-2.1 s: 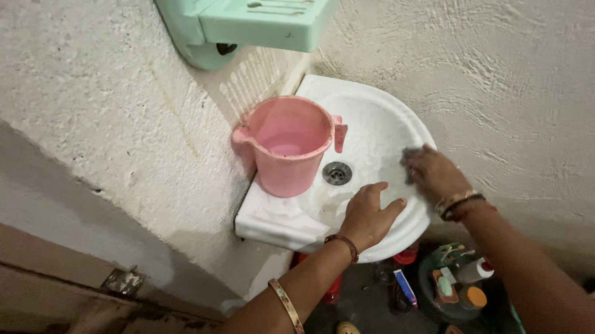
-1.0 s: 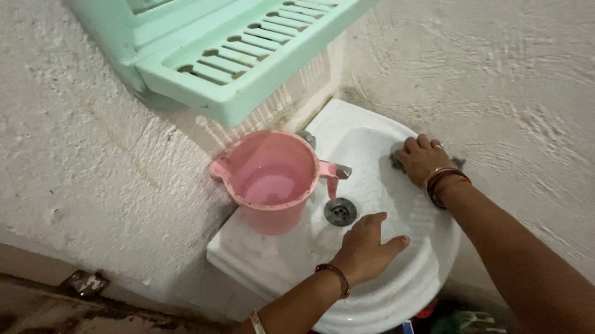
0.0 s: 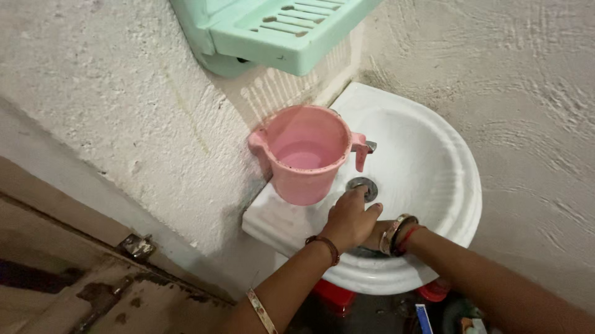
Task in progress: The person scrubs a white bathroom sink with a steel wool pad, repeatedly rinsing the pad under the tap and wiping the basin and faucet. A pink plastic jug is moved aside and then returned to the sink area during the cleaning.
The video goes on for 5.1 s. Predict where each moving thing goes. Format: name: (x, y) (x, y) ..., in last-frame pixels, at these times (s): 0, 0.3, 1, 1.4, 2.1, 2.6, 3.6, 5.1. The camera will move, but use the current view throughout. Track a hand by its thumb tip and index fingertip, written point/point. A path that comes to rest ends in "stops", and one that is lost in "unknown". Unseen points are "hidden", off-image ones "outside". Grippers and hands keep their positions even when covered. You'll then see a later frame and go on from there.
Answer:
grey steel wool pad: (368, 251) (366, 253) (399, 179) (416, 141) (337, 121) (379, 88) (452, 195) (409, 243)
left hand: (380, 205)/(365, 189) (389, 211)/(375, 192) (422, 205)/(405, 185) (434, 189)/(418, 167) (436, 147)/(417, 113) (432, 160)/(408, 129) (408, 260)/(402, 222) (354, 225)/(363, 222)
right hand: (371, 247)/(356, 238) (380, 253)/(364, 251) (397, 242)/(393, 236) (425, 160)/(415, 149) (342, 121)/(331, 123) (383, 103)/(375, 90) (445, 199)/(466, 208) (412, 263)/(418, 247)

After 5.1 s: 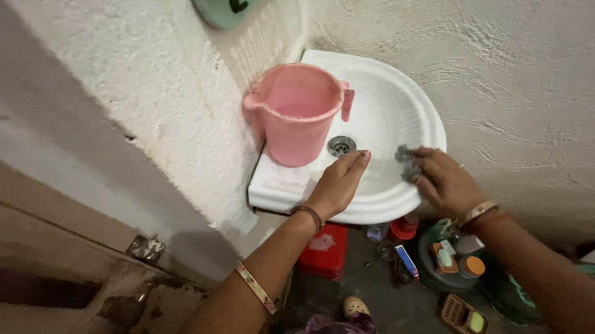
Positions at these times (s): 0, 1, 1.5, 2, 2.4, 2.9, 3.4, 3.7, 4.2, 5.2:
pink plastic jug: (298, 113) (298, 113) (298, 113) (298, 113) (298, 113) (298, 113) (339, 136) (411, 117) (409, 74) (332, 65)
grey steel wool pad: (407, 163) (267, 203) (397, 179) (402, 176) (416, 133) (405, 83) (384, 87) (368, 81) (367, 68) (364, 50)
left hand: (367, 153)/(367, 156) (321, 182)/(327, 185) (367, 203)/(359, 203) (419, 202)/(401, 192) (437, 183)/(422, 164) (327, 115)/(309, 90) (362, 117)/(353, 128) (441, 88)/(450, 69) outside/(430, 8) (359, 11)/(352, 15)
right hand: (415, 178)/(415, 165) (297, 237)/(284, 217) (406, 215)/(389, 188) (410, 202)/(402, 184) (421, 138)/(416, 130) (421, 46)/(392, 63) (389, 69)/(369, 66) (392, 94)/(373, 97) (391, 47)/(374, 40) (363, 73)/(359, 58)

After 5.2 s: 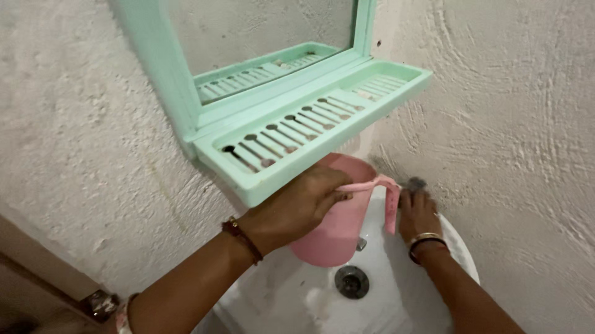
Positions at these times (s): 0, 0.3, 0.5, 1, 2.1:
pink plastic jug: (337, 213) (360, 227) (393, 255) (415, 302) (394, 229)
grey steel wool pad: (416, 186) (445, 217) (483, 199) (464, 233) (418, 316)
left hand: (347, 196)/(345, 194) (376, 221)/(374, 219) (415, 261)/(412, 248) (443, 289)/(444, 277) (422, 232)/(419, 222)
right hand: (406, 209)/(408, 191) (444, 225)/(443, 213) (483, 195)/(473, 184) (464, 223)/(448, 214) outside/(414, 319)

